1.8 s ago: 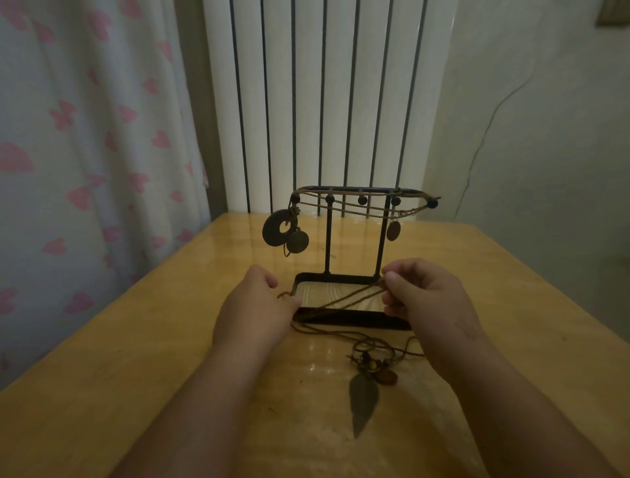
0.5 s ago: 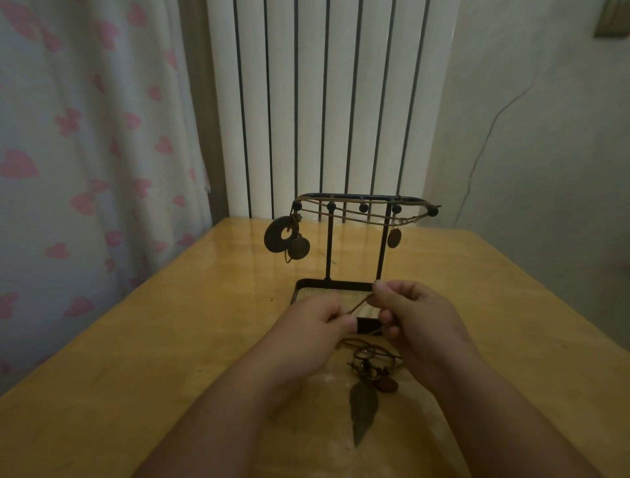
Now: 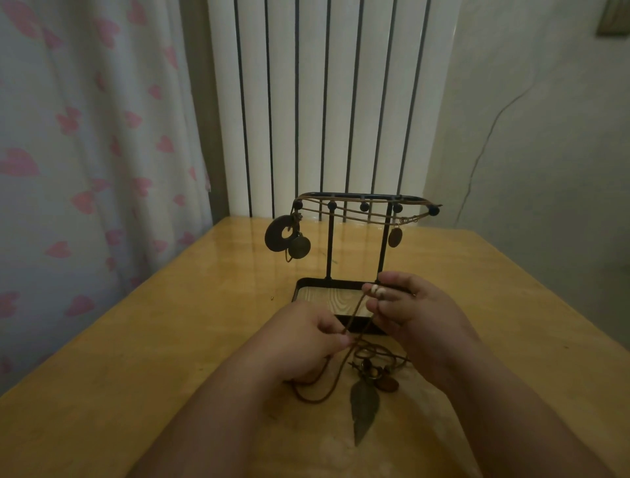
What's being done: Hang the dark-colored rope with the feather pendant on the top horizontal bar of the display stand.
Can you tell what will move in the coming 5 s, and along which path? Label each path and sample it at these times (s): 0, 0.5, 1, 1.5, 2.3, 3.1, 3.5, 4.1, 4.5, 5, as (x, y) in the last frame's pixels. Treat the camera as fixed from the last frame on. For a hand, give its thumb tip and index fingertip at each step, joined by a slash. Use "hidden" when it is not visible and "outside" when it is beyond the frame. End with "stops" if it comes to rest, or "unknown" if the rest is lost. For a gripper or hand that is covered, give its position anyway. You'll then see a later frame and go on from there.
dark cord necklace with feather pendant: (362, 363) (364, 365) (363, 368) (364, 371) (366, 368) (371, 356) (372, 347) (365, 338) (365, 338) (372, 329)
left hand: (352, 333)/(358, 339) (359, 346)/(361, 355) (327, 276)/(341, 260) (349, 308)/(370, 293) (352, 303)/(359, 296) (289, 235)/(301, 231) (286, 186)/(290, 184) (288, 192)/(298, 185) (302, 189)/(311, 181) (302, 197)/(310, 187)
right hand: (377, 307)/(376, 276) (375, 296)/(373, 271) (361, 298)/(361, 284) (354, 304)/(361, 296) (358, 295)/(364, 286) (347, 254)/(345, 261) (357, 214)/(352, 220) (354, 224)/(351, 227) (357, 222)/(353, 227) (365, 206)/(360, 212)

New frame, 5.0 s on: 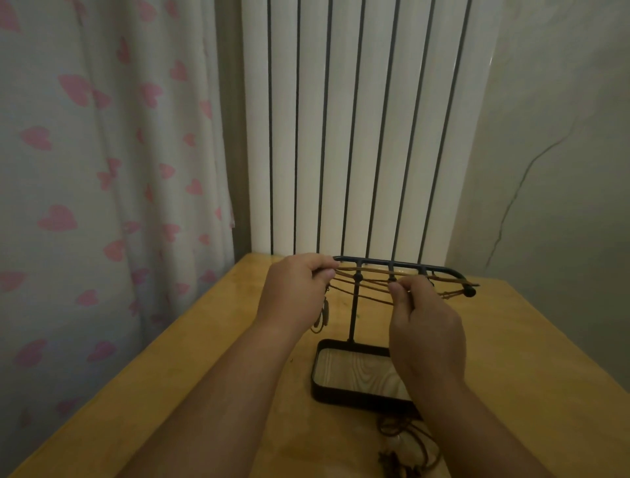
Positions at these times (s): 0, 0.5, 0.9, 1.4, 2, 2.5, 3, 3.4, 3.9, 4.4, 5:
dark cord necklace with feather pendant: (402, 427) (403, 423) (402, 399) (433, 386) (458, 381) (458, 387) (462, 397) (441, 445) (413, 392) (367, 347) (313, 324)
left hand: (328, 265)/(336, 254) (327, 273)/(336, 255) (336, 274)/(339, 254) (336, 267)/(342, 259) (336, 267)/(340, 260) (335, 265)/(340, 257) (334, 265)/(337, 255) (366, 286)/(373, 269) (412, 346)/(409, 332) (363, 344)/(366, 356) (310, 314)/(307, 329)
right hand: (395, 282)/(389, 286) (378, 285)/(373, 289) (394, 233)/(393, 240) (394, 239)/(416, 251) (426, 250)/(430, 256) (473, 262)/(460, 258) (461, 297)/(445, 294) (431, 316)/(426, 307) (417, 324)/(412, 316) (440, 317)/(437, 310) (437, 317)/(434, 309)

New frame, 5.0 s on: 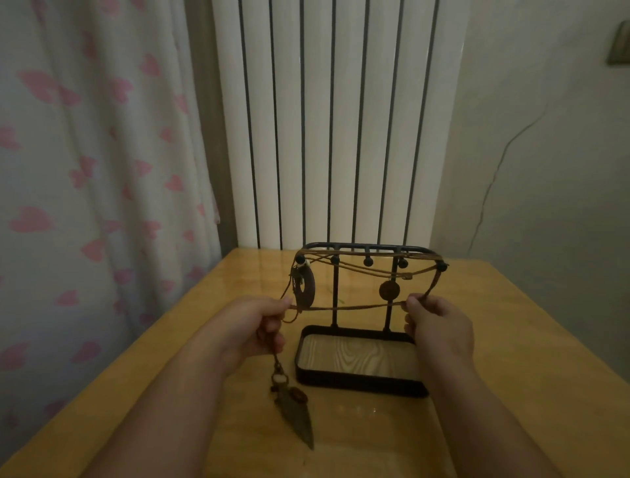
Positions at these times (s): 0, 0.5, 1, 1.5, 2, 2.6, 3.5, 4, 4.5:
dark cord necklace with feather pendant: (293, 309) (295, 267) (291, 263) (292, 258) (312, 259) (334, 263) (365, 240) (373, 248) (387, 253)
left hand: (290, 299)/(287, 314) (266, 263)/(276, 269) (262, 256)/(272, 262) (253, 242)/(265, 247) (302, 219)/(313, 218) (323, 220)/(331, 219) (315, 250)/(322, 242) (308, 247)/(314, 239) (308, 249)/(316, 240)
right hand: (414, 296)/(411, 289) (414, 293)/(429, 279) (430, 256)/(427, 241) (432, 261)/(427, 246) (429, 259)/(439, 236) (311, 284)/(314, 274) (407, 216)/(400, 221) (426, 229)/(418, 230) (440, 237)/(430, 241)

